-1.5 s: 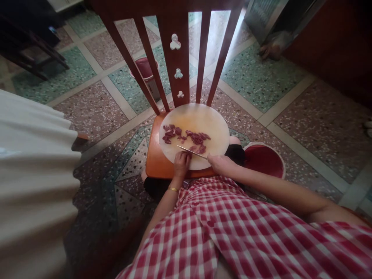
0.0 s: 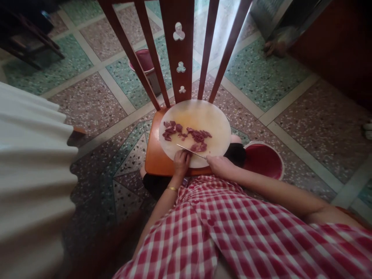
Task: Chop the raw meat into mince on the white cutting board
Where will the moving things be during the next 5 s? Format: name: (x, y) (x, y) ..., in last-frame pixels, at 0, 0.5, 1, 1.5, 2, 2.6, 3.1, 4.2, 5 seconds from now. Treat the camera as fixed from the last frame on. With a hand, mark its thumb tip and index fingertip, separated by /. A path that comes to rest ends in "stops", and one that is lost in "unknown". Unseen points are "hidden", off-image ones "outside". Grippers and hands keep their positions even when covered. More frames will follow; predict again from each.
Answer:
kitchen knife: (193, 152) (186, 148) (196, 147) (190, 152) (185, 149) (191, 151) (181, 148) (177, 150) (202, 151)
left hand: (189, 154)/(189, 153) (189, 155)/(190, 154) (183, 148)/(184, 148) (189, 156)/(189, 154) stops
right hand: (210, 162)/(207, 162) (205, 160)/(202, 158) (211, 159)/(210, 158) (205, 162)/(204, 161) (203, 160)/(200, 159) (209, 162)/(207, 161) (200, 159)/(197, 157) (195, 158)/(192, 156) (216, 157)/(216, 157)

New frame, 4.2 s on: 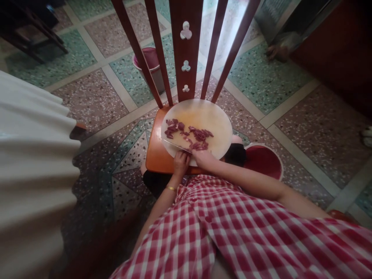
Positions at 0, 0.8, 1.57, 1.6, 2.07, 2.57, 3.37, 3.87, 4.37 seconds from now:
kitchen knife: (178, 147) (203, 150) (197, 147) (196, 147) (183, 142) (186, 143) (180, 140) (196, 147) (181, 142)
left hand: (188, 155)/(189, 154) (187, 154)/(188, 152) (192, 152)/(193, 147) (192, 152)/(194, 148) (191, 151)/(193, 145) (191, 150)/(192, 146) stops
right hand: (196, 156)/(193, 154) (217, 155)/(217, 156) (211, 156)/(210, 153) (211, 156)/(208, 153) (200, 152)/(197, 148) (207, 156)/(203, 151) (195, 150)/(193, 147) (213, 157)/(211, 156) (199, 152)/(196, 149)

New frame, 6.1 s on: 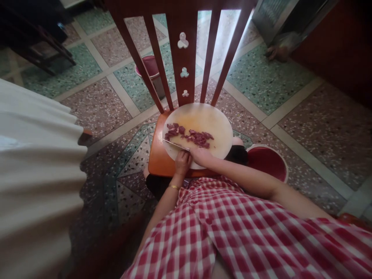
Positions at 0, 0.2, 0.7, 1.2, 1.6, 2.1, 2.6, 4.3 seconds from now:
kitchen knife: (177, 146) (195, 151) (196, 150) (186, 147) (193, 150) (179, 144) (195, 152) hidden
right hand: (195, 155)/(192, 152) (209, 161)/(208, 159) (211, 161)/(211, 160) (201, 155)/(199, 151) (212, 162)/(207, 156) (197, 154)/(192, 148) (212, 163)/(209, 160) unknown

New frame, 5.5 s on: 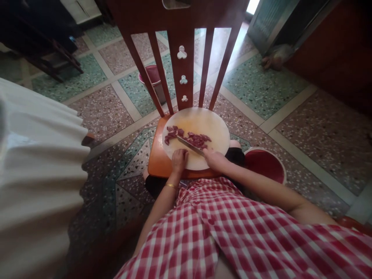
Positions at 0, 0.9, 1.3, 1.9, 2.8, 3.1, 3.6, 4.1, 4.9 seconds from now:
kitchen knife: (191, 146) (187, 149) (188, 151) (189, 151) (194, 149) (187, 151) (175, 148) (200, 143) (198, 146)
right hand: (206, 157)/(204, 154) (201, 159)/(200, 157) (203, 163)/(201, 160) (201, 159)/(198, 155) (206, 161)/(204, 158) (202, 163)/(199, 160) (191, 159)/(188, 156) (214, 152)/(214, 151) (212, 152)/(210, 152)

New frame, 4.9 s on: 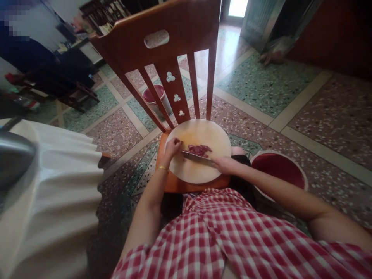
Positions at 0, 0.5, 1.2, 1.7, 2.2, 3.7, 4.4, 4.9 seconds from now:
kitchen knife: (198, 158) (202, 157) (201, 157) (201, 158) (201, 158) (183, 161) (178, 158) (190, 160)
piece of raw red meat: (180, 147) (180, 147) (186, 167) (183, 161) (183, 160) (189, 167) stops
right hand: (212, 164)/(211, 164) (214, 165)/(211, 160) (211, 166)/(208, 160) (211, 167)/(209, 162) (211, 168)/(210, 165) (200, 169)/(198, 166) (193, 166)/(191, 163) (208, 170)/(205, 168)

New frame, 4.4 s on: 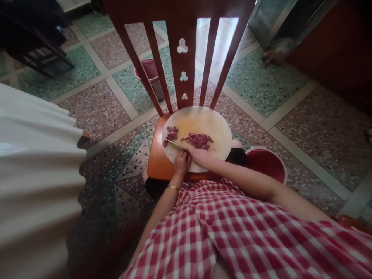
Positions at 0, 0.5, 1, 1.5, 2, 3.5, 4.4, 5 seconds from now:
kitchen knife: (178, 145) (191, 149) (177, 145) (189, 150) (191, 148) (172, 147) (195, 145) (185, 148)
right hand: (193, 155)/(191, 151) (209, 160)/(206, 158) (195, 156)/(192, 153) (205, 162)/(201, 159) (204, 159)/(201, 154) (190, 155)/(187, 152) (208, 157)/(207, 155) (197, 158)/(195, 155)

